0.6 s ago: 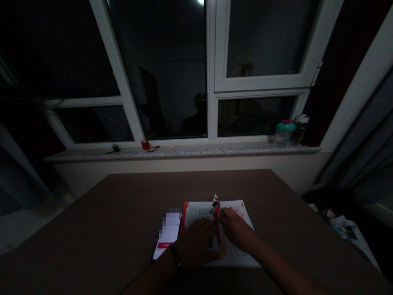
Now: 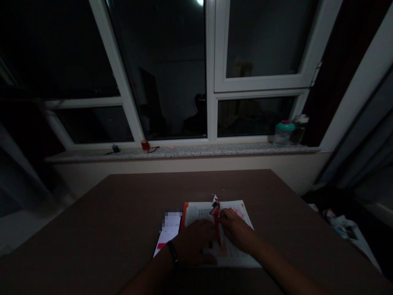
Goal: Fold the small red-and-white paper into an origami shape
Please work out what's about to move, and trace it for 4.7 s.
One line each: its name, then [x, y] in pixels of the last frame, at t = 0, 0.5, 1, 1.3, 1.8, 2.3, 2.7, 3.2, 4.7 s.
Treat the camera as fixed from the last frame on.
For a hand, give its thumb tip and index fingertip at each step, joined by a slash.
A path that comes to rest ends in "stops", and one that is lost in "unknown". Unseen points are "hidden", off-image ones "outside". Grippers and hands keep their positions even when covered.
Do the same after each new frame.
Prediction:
left hand: [220, 269]/[221, 245] [221, 271]/[222, 248] [220, 271]/[222, 249] [218, 262]/[223, 240] [219, 271]/[223, 253] [219, 266]/[226, 239] [215, 252]/[220, 232] [213, 257]/[218, 232] [214, 248]/[217, 226]

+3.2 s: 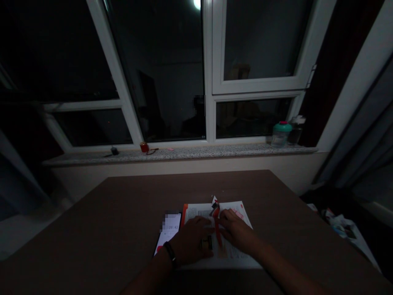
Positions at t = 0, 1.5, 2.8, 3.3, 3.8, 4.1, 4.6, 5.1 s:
left hand: [213, 259]/[218, 233] [214, 250]/[217, 228] [215, 254]/[220, 232] [223, 269]/[222, 233] [221, 267]/[221, 236] [221, 268]/[222, 235] [224, 276]/[223, 238] [223, 267]/[223, 235]
right hand: [222, 231]/[214, 224] [223, 230]/[216, 227] [225, 225]/[221, 229] [222, 228]/[219, 227] [222, 232]/[217, 227] [224, 229]/[220, 228] stops

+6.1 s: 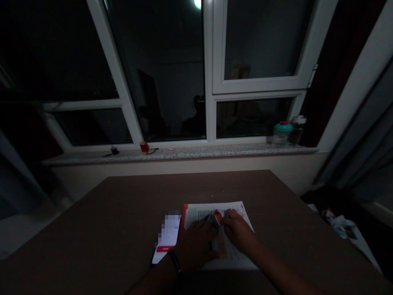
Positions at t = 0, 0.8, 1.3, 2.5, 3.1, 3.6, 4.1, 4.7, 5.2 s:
left hand: [219, 260]/[220, 238] [217, 255]/[220, 234] [219, 254]/[220, 232] [221, 259]/[222, 234] [226, 273]/[225, 235] [224, 265]/[223, 236] [228, 271]/[224, 237] [212, 233]/[218, 235] [212, 237]/[216, 235]
right hand: [228, 226]/[221, 229] [229, 223]/[220, 227] [224, 230]/[218, 229] [226, 223]/[223, 225] [226, 231]/[221, 225] [227, 226]/[224, 230] [227, 230]/[222, 228] [224, 227]/[222, 231] [224, 233]/[220, 232]

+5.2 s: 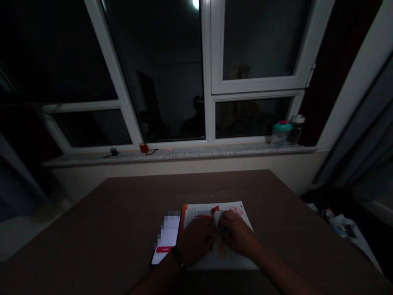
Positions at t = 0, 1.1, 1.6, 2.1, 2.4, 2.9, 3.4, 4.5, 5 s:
left hand: [212, 238]/[216, 235] [211, 243]/[218, 224] [222, 251]/[222, 228] [226, 264]/[225, 232] [225, 265]/[226, 233] [225, 255]/[223, 236] [223, 271]/[223, 240] [220, 251]/[219, 234] [209, 231]/[214, 226]
right hand: [224, 233]/[220, 232] [227, 226]/[221, 221] [230, 232]/[221, 226] [225, 225]/[218, 225] [222, 222]/[216, 223] [222, 226]/[215, 225] stops

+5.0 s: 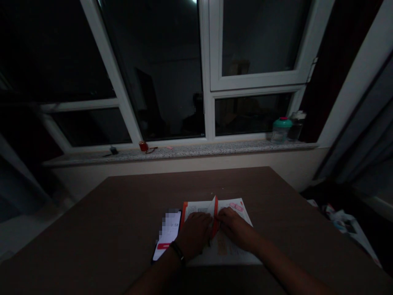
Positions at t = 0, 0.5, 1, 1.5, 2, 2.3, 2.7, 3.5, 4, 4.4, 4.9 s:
left hand: [210, 228]/[215, 223] [213, 237]/[215, 221] [212, 236]/[217, 223] [209, 231]/[215, 220] [210, 228]/[213, 220] [213, 237]/[215, 220] [215, 242]/[215, 222] [211, 234]/[216, 220] [214, 240]/[214, 221] [218, 244]/[216, 219] [213, 240]/[216, 221]
right hand: [221, 226]/[215, 224] [221, 227]/[215, 224] [221, 227]/[215, 225] [226, 231]/[213, 225] [221, 221]/[216, 222] [221, 227]/[216, 223] [221, 233]/[216, 224] [224, 226]/[217, 224] [224, 233]/[215, 222] [222, 239]/[214, 218] [222, 229]/[213, 220]

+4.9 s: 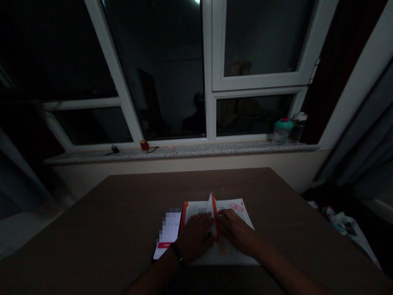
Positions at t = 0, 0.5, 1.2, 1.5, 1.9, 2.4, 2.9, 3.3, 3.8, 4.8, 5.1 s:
left hand: [213, 240]/[216, 221] [209, 234]/[215, 221] [211, 225]/[216, 222] [211, 227]/[215, 222] [214, 238]/[216, 220] [214, 236]/[216, 220] [217, 249]/[217, 219] [211, 237]/[215, 220] [210, 237]/[214, 221] [215, 239]/[216, 220] [211, 235]/[215, 221]
right hand: [222, 229]/[213, 220] [223, 229]/[213, 220] [220, 223]/[213, 221] [221, 224]/[214, 223] [221, 232]/[213, 220] [222, 232]/[212, 220] [222, 238]/[213, 219] [222, 236]/[213, 219] [222, 227]/[212, 220] [221, 235]/[212, 219] [222, 229]/[212, 220]

